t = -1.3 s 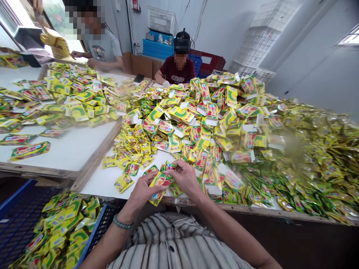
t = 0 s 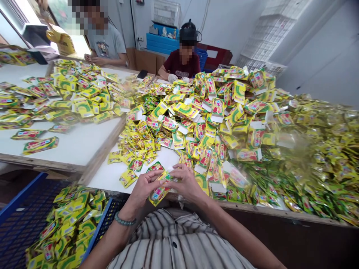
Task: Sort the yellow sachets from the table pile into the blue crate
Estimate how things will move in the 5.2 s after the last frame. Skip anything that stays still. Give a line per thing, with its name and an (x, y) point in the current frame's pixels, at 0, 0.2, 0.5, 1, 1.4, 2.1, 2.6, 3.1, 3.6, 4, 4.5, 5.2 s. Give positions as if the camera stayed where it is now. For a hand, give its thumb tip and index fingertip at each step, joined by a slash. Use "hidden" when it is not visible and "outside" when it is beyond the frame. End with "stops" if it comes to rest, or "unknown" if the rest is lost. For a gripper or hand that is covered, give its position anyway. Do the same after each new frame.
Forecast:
yellow printed carton: (160, 189) (158, 187) (156, 181) (112, 153) (79, 131) stops
bunch of green and yellow sachets: hidden hidden hidden hidden (130, 175) (172, 172) (202, 173) (207, 168) (201, 164) (196, 161) (193, 163) (186, 164)
yellow printed carton: hidden hidden hidden hidden hidden hidden hidden (192, 166) (181, 166) (173, 168) (169, 172) (169, 175)
right hand: (162, 183)/(166, 183) (163, 182)/(163, 178) (159, 176)/(160, 174) (162, 164)/(157, 158) (164, 171)/(155, 168) (180, 165)/(182, 165) (199, 174)/(199, 176) (204, 167)/(204, 162) (191, 180)/(185, 177) (195, 160)/(196, 162) (193, 160)/(193, 159) (183, 166)/(185, 159)

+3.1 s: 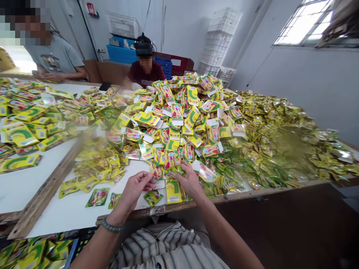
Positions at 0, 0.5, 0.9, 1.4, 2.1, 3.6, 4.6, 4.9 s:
bunch of green and yellow sachets: (175, 172) (168, 170) (161, 168) (157, 171) (152, 174) hidden hidden hidden
yellow printed carton: (158, 174) (147, 177) (138, 182) (134, 187) (134, 191) hidden hidden hidden
bunch of green and yellow sachets: hidden hidden hidden hidden hidden (115, 201) (125, 189) (134, 185)
left hand: (155, 172)/(154, 178) (146, 175)/(145, 173) (136, 185)/(135, 178) (131, 183)/(131, 177) (135, 188)/(134, 179) unknown
right hand: (172, 172)/(172, 167) (158, 189)/(151, 189) (158, 168)/(161, 169) (155, 169)/(158, 167) (149, 177)/(151, 169) (122, 197)/(123, 194) (128, 184)/(129, 187) (133, 179)/(135, 180)

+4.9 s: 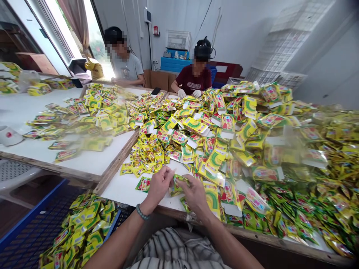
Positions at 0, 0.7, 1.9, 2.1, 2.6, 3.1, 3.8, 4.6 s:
bunch of green and yellow sachets: (178, 185) (184, 174) (188, 181) hidden hidden hidden hidden hidden
yellow printed carton: hidden (178, 185) (176, 195) (176, 193) (171, 198) hidden hidden hidden
bunch of green and yellow sachets: hidden hidden hidden hidden hidden (144, 184) (168, 184) (184, 192)
left hand: (173, 169)/(170, 175) (178, 173)/(176, 174) (179, 189)/(178, 184) (177, 186)/(176, 183) (175, 188)/(175, 185) (126, 152)/(116, 145) (169, 189)/(168, 185) (185, 187)/(182, 190)
right hand: (179, 179)/(178, 181) (185, 176)/(184, 175) (186, 181)/(185, 176) (188, 181)/(188, 180) (172, 191)/(172, 193) (168, 171)/(156, 165) (174, 182)/(173, 174) (186, 189)/(185, 179)

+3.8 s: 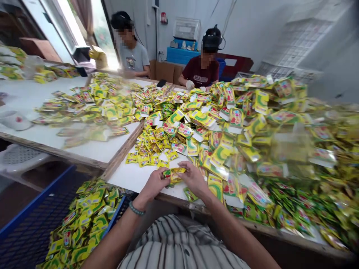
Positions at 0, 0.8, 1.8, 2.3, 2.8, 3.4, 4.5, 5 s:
bunch of green and yellow sachets: (173, 175) (189, 183) (192, 173) (192, 160) (190, 170) hidden hidden hidden
yellow printed carton: hidden hidden (180, 163) (172, 177) (174, 182) (173, 183) hidden hidden
left hand: (175, 179)/(173, 175) (191, 178)/(187, 181) (176, 153)/(184, 167) (173, 172)/(173, 168) (175, 176)/(174, 174) (177, 176)/(174, 171) unknown
right hand: (179, 173)/(178, 166) (191, 180)/(190, 171) (196, 174)/(188, 169) (190, 161)/(190, 159) (186, 171)/(184, 170) (182, 170)/(178, 166) (198, 195)/(189, 192) (191, 191)/(190, 190)

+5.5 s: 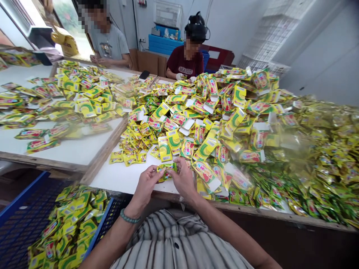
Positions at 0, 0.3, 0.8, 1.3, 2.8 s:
bunch of green and yellow sachets: (167, 170) (169, 175) (173, 172) (196, 173) (186, 167)
left hand: (165, 171)/(162, 170) (168, 172)/(164, 172) (174, 168)/(171, 169) (195, 171)/(189, 167) (178, 175)/(176, 169)
right hand: (168, 169)/(172, 163) (171, 174)/(172, 166) (177, 170)/(186, 175) (199, 173)/(204, 179) (183, 170)/(181, 168)

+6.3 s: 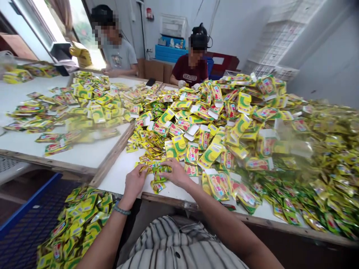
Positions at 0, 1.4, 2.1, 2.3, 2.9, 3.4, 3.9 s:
bunch of green and yellow sachets: (157, 169) (168, 174) (175, 172) (181, 175) (212, 170) (192, 158) (185, 164)
yellow printed carton: (192, 154) (192, 154) (192, 154) (192, 154) (187, 153) (178, 171) (172, 181)
left hand: (146, 169)/(147, 166) (163, 178)/(161, 168) (175, 174)/(167, 172) (179, 174)/(172, 171) (189, 153)/(183, 152) (178, 172)/(175, 167) (175, 176)/(175, 169)
right hand: (160, 173)/(160, 166) (171, 170)/(175, 166) (176, 175)/(178, 172) (182, 175)/(182, 173) (210, 168)/(212, 166) (186, 162)/(186, 158) (183, 167)/(182, 162)

